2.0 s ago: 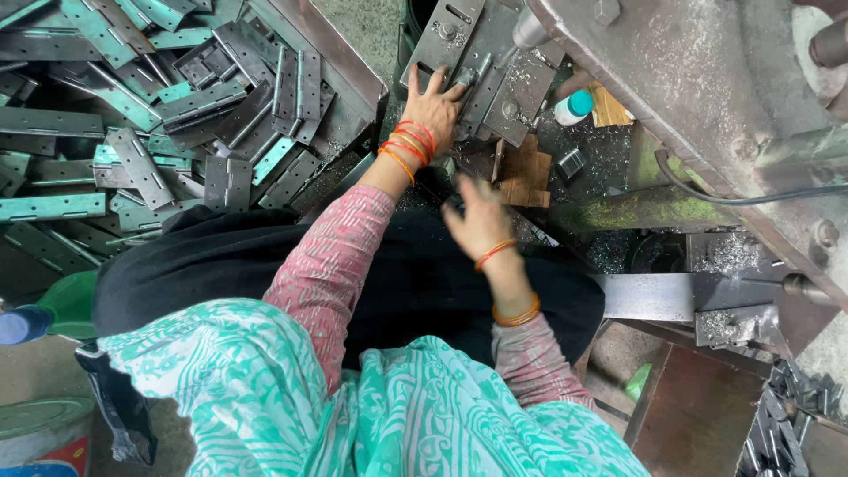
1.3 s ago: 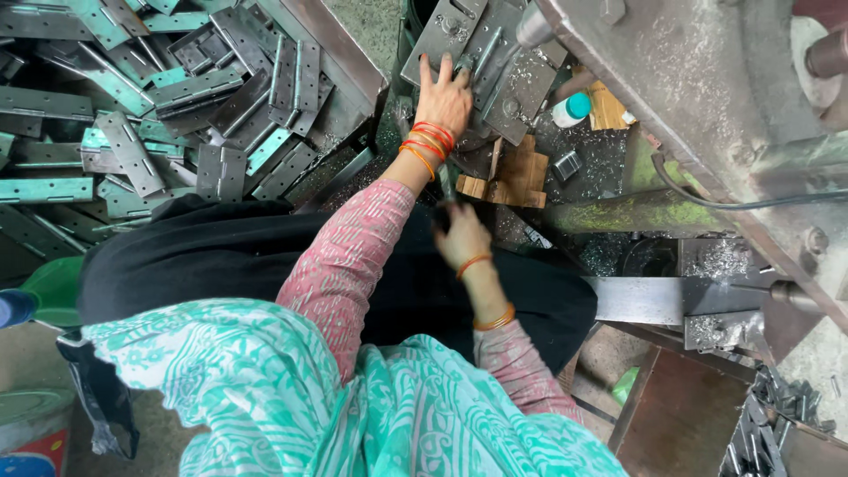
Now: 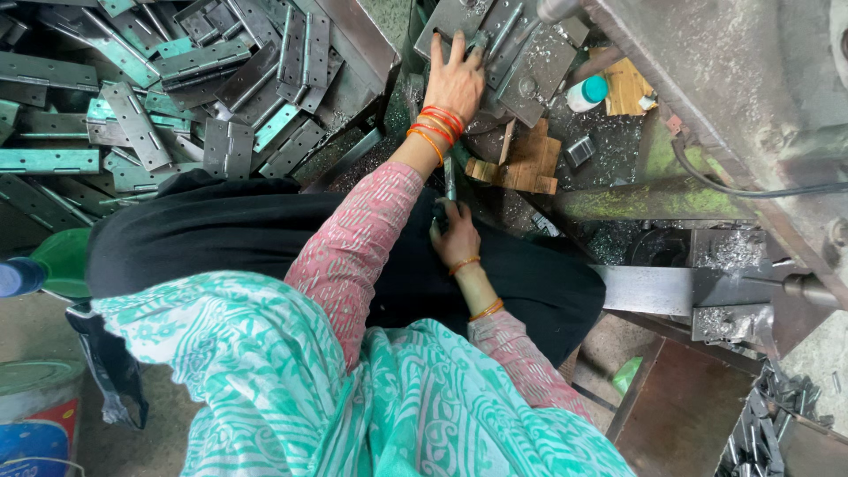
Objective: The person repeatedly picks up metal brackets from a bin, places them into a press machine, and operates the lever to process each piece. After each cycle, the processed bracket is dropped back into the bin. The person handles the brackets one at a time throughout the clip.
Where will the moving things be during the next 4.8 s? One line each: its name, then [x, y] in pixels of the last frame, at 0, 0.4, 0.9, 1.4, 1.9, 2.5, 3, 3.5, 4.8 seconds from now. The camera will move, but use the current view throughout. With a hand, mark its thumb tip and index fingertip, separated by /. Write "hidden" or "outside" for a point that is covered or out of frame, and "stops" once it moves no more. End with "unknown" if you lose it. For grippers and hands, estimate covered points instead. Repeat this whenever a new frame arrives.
bent metal lever with black grip: [449, 178] [457, 158] [451, 174] [447, 181] [432, 163] [426, 164] [428, 163] [437, 156] [454, 166]
steel hinge bracket: [504, 37] [509, 26] [512, 22] [516, 18] [366, 51] hidden hidden hidden hidden
steel hinge bracket: [252, 82] [252, 82] [252, 82] [252, 82] [252, 82] hidden hidden [256, 30] [487, 63]
left hand: [475, 79]/[472, 71] [482, 70]/[479, 65] [482, 77]/[479, 69] [493, 55]/[489, 47] [366, 78]/[364, 39] [248, 87]/[238, 64] [231, 95]/[224, 68] [255, 52]/[253, 14] [468, 224]/[490, 194]
right hand: [436, 220]/[443, 197] [449, 199]/[457, 181] [436, 219]/[442, 195] [433, 220]/[438, 199] [440, 206]/[444, 184] [431, 203]/[437, 182] [431, 202]/[437, 181] [430, 198]/[438, 178] [495, 165]/[479, 167]

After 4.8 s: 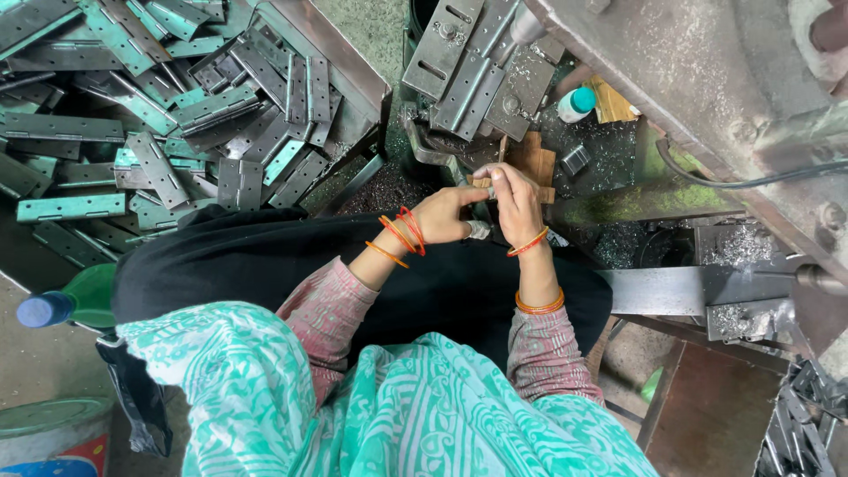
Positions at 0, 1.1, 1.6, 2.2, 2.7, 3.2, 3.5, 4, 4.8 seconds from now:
steel hinge bracket: [476, 82] [476, 82] [476, 82] [483, 56] [484, 49] [490, 42] [502, 26] [503, 21] [477, 54]
left hand: [476, 226]/[495, 196] [473, 163]/[472, 129] [486, 168]/[489, 125] [458, 104]/[459, 89] [465, 90]/[463, 79] [471, 86]/[467, 79] [477, 71]/[478, 63] [479, 74]/[477, 66] [457, 103]/[454, 92]
right hand: [495, 166]/[480, 170] [518, 150]/[520, 130] [489, 174]/[504, 140] [439, 229]/[462, 186] [452, 207]/[466, 179] [454, 212]/[461, 184] [440, 226]/[444, 204] [456, 199]/[461, 184] [441, 208]/[448, 192]

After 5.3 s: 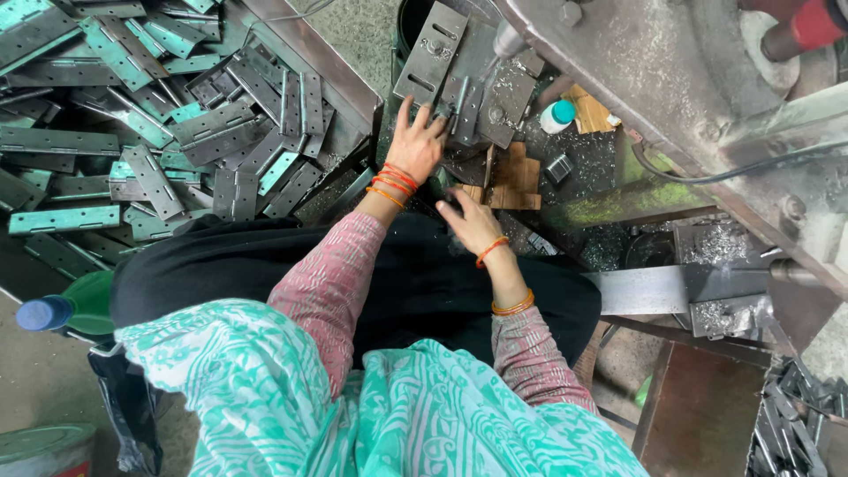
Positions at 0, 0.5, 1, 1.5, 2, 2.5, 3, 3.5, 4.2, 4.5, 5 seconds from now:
bent metal lever with black grip: [447, 179] [444, 176] [444, 176] [444, 198] [441, 194] [444, 176] [444, 184] [440, 198] [421, 179] stops
steel hinge bracket: [461, 106] [492, 116] [459, 96] [473, 89] [473, 76] [479, 62] [481, 52] [486, 48] hidden hidden hidden
steel hinge bracket: [301, 103] [301, 103] [301, 103] [301, 103] [301, 103] [301, 103] [301, 103] [301, 103] [259, 104] [268, 102] [275, 103]
left hand: [445, 136]/[444, 128] [451, 105]/[458, 95] [443, 151]/[438, 122] [442, 127]/[454, 110] [451, 109]/[451, 101] [455, 100]/[456, 92] [455, 99]/[461, 82] [459, 91]/[462, 75] [293, 139]/[280, 112] [302, 134]/[288, 113] [317, 129]/[303, 110]
right hand: [442, 206]/[450, 193] [511, 133]/[515, 130] [458, 145]/[460, 119] [430, 243]/[438, 219] [431, 237]/[439, 214] [440, 220]/[450, 199] [439, 233]/[446, 205] [429, 250]/[433, 229] [421, 218]/[425, 199] stops

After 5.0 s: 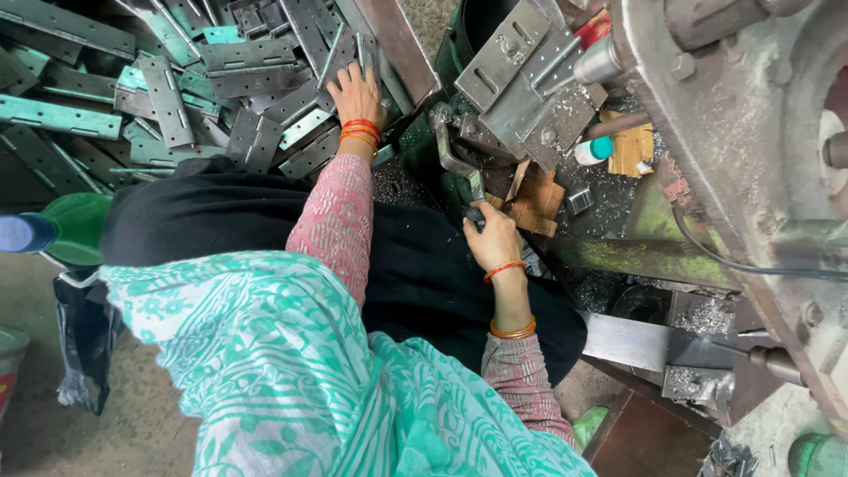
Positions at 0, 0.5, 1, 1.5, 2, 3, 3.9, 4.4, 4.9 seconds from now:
bent metal lever with black grip: [474, 180] [476, 178] [474, 181] [483, 180] [499, 175] [483, 197] [479, 197] stops
steel hinge bracket: [347, 56] [345, 57] [334, 58] [361, 46] [541, 100] [547, 106] [551, 97] [564, 88] [561, 81]
left hand: [372, 95]/[365, 72] [367, 86]/[361, 76] [338, 88]/[323, 59] [351, 54]/[337, 22] [498, 112]/[490, 86] [503, 132]/[510, 117] [515, 121]/[520, 107] [522, 118]/[528, 103] [527, 103]/[529, 94]
right hand: [466, 218]/[473, 204] [467, 218]/[474, 205] [463, 219]/[470, 205] [464, 219]/[473, 204] [475, 216]/[486, 201] [455, 241]/[468, 219] [451, 242]/[466, 221] stops

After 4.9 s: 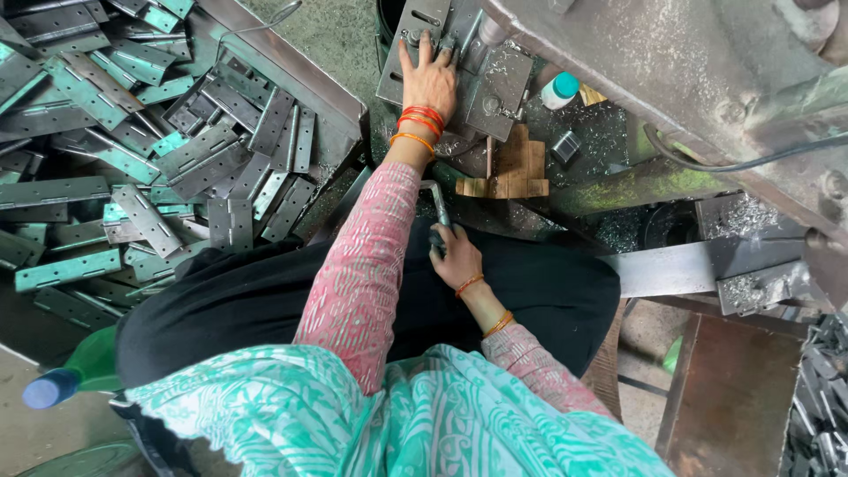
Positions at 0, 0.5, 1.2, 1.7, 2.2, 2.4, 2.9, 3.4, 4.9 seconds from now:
bent metal lever with black grip: [437, 197] [439, 184] [438, 179] [437, 181] [437, 181] [443, 182] [439, 181] [439, 192] [435, 199]
steel hinge bracket: [468, 42] [454, 65] [444, 107] [481, 99] [446, 101] [454, 90] [456, 71] [460, 57] [464, 32]
left hand: [448, 79]/[448, 67] [439, 113]/[437, 99] [419, 148]/[420, 128] [417, 107]/[418, 84] [429, 146]/[433, 114] [427, 132]/[435, 111] [433, 114]/[435, 97] [436, 111]/[435, 93] [445, 84]/[445, 61]
right hand: [431, 244]/[433, 221] [437, 224]/[443, 207] [444, 198]/[452, 183] [505, 120]/[508, 116] [446, 166]/[449, 139] [445, 231]/[449, 204] [441, 232]/[447, 208] [432, 240]/[435, 219] [431, 249]/[433, 226]

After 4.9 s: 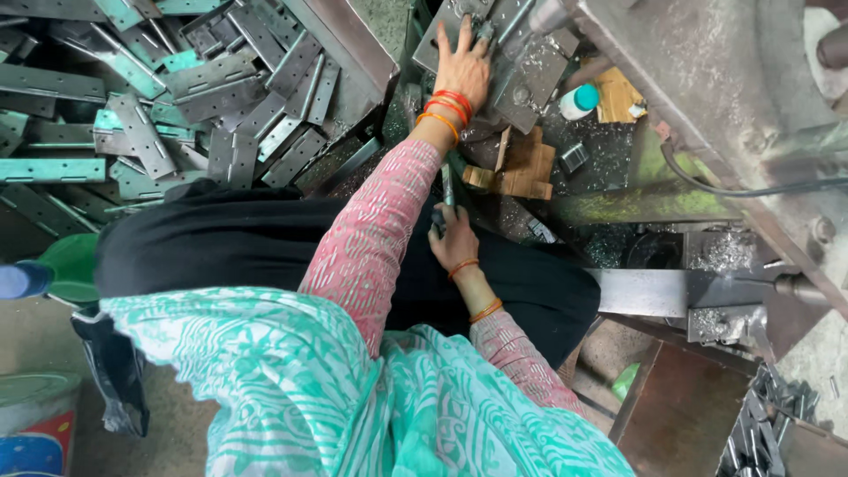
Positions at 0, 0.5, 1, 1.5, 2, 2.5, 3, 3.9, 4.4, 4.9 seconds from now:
bent metal lever with black grip: [447, 182] [440, 163] [438, 162] [440, 162] [442, 158] [458, 153] [465, 155] [451, 163] [448, 177] [450, 177]
steel hinge bracket: [514, 27] [278, 66] hidden hidden hidden hidden hidden hidden hidden hidden
steel hinge bracket: hidden hidden [260, 55] [262, 55] [264, 41] [394, 43] [499, 67] [494, 63] [496, 62] [515, 40]
left hand: [484, 72]/[488, 50] [309, 93]/[294, 61] [289, 96]/[285, 85] [277, 96]/[259, 59] [261, 58]/[232, 42] [391, 80]/[367, 47] [466, 127]/[466, 96] [456, 104]/[458, 95] [463, 96]/[475, 75] [476, 85]/[486, 67]
right hand: [432, 229]/[438, 207] [436, 203]/[442, 183] [437, 204]/[442, 185] [438, 206]/[442, 186] [438, 203]/[443, 185] [444, 201]/[452, 180] [450, 203]/[460, 183] [446, 209]/[453, 190] [434, 230]/[450, 201] [432, 232]/[439, 208]

